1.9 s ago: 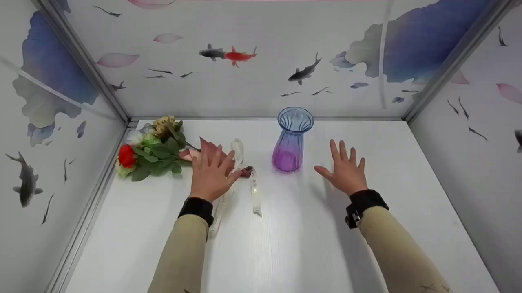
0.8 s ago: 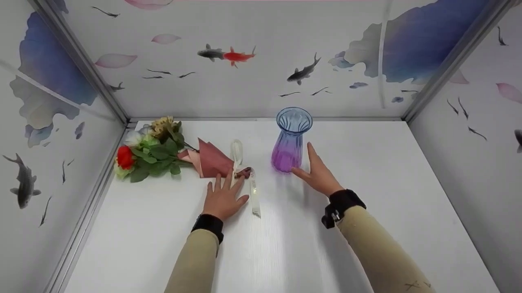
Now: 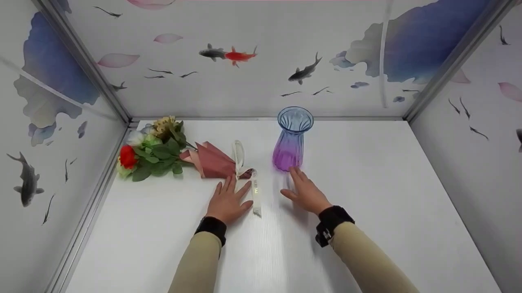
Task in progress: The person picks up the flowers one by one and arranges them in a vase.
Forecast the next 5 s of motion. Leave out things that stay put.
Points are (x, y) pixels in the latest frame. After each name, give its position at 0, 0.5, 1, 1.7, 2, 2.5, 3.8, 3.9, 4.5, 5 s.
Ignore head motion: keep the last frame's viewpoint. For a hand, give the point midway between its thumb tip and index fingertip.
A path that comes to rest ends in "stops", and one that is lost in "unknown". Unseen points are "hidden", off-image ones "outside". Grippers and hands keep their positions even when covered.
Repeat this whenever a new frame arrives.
bunch of artificial flowers: (156, 152) (162, 155) (170, 157) (173, 157) (173, 157) (173, 158) (178, 160) stops
pink wrapping paper: (216, 163) (222, 165) (231, 167) (235, 167) (235, 168) (234, 172) (236, 179) stops
cream ribbon: (240, 172) (247, 174) (256, 177) (259, 178) (257, 181) (258, 186) (259, 194) stops
left hand: (255, 192) (262, 196) (266, 198) (264, 187) (254, 178) (253, 189) (243, 197) (237, 197) (233, 212) (232, 212)
right hand: (289, 180) (273, 195) (271, 204) (271, 210) (273, 212) (281, 216) (290, 199) (291, 199) (291, 204) (293, 205)

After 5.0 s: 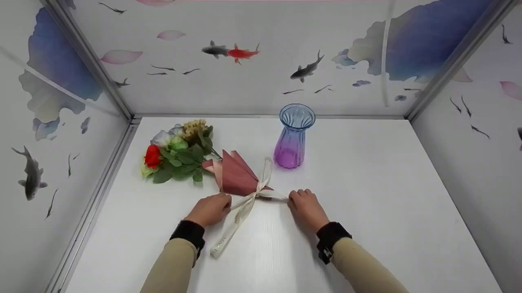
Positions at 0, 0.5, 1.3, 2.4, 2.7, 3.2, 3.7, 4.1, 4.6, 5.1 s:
left hand: (233, 208) (228, 202) (218, 201) (195, 201) (194, 201) (187, 202) (199, 197) (229, 199) (246, 197) (245, 199)
right hand: (294, 202) (296, 202) (302, 202) (315, 201) (317, 202) (317, 203) (316, 203) (302, 199) (291, 200) (295, 203)

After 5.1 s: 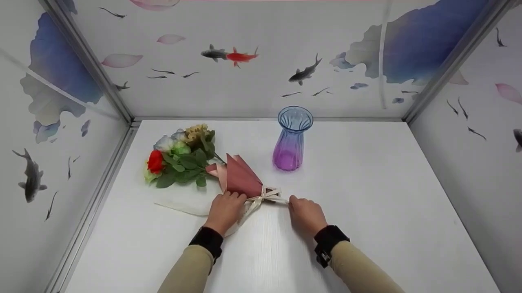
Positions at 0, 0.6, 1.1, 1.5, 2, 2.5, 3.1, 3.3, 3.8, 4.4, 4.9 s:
cream ribbon: (263, 195) (268, 197) (270, 197) (268, 197) (266, 197) (264, 198) (258, 203) stops
left hand: (245, 201) (232, 202) (218, 200) (214, 201) (211, 201) (208, 202) (200, 207) (196, 208) (190, 209) (189, 210) (194, 203)
right hand: (295, 205) (303, 205) (307, 204) (314, 205) (326, 205) (338, 203) (354, 203) (360, 202) (372, 204) (382, 204) (381, 197)

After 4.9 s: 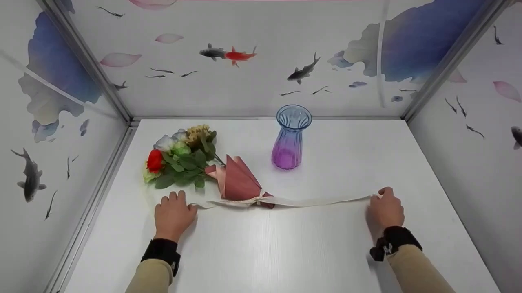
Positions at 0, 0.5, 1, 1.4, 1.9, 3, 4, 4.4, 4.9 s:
left hand: (193, 202) (226, 194) (251, 199) (255, 202) (248, 203) (249, 205) (257, 199) stops
right hand: (380, 195) (331, 185) (292, 197) (285, 204) (294, 206) (316, 198) (277, 199) (264, 201) (268, 202)

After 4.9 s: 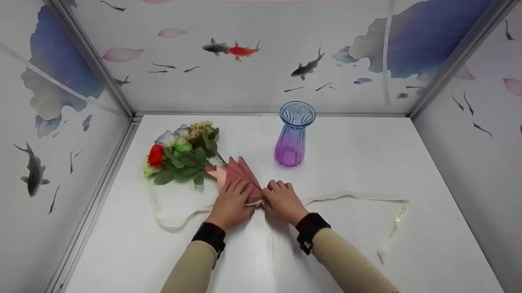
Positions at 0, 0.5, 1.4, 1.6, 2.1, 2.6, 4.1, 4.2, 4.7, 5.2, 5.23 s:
cream ribbon: (262, 203) (264, 204) (278, 199) (283, 196) (291, 194) (293, 195) (277, 200) (277, 200) (286, 192) (327, 195) (328, 195)
left hand: (257, 195) (256, 195) (257, 195) (257, 195) (257, 195) (257, 196) (275, 201) (274, 201) (265, 194) (256, 193) (256, 193)
right hand: (270, 199) (274, 202) (292, 192) (297, 188) (304, 186) (305, 187) (288, 199) (290, 197) (312, 185) (378, 175) (380, 174)

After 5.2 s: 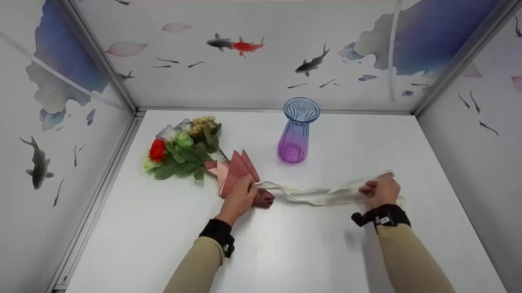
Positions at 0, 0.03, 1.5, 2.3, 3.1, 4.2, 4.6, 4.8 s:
pink wrapping paper: (239, 177) (239, 178) (241, 181) (242, 182) (238, 186) (240, 194) stops
cream ribbon: (330, 192) (331, 192) (364, 186) stops
left hand: (258, 189) (259, 189) (252, 195) (229, 202) (221, 181) (237, 205) (250, 209) (250, 208)
right hand: (382, 173) (384, 172) (323, 191) (289, 185) (269, 215) (260, 191) (240, 190) (254, 179)

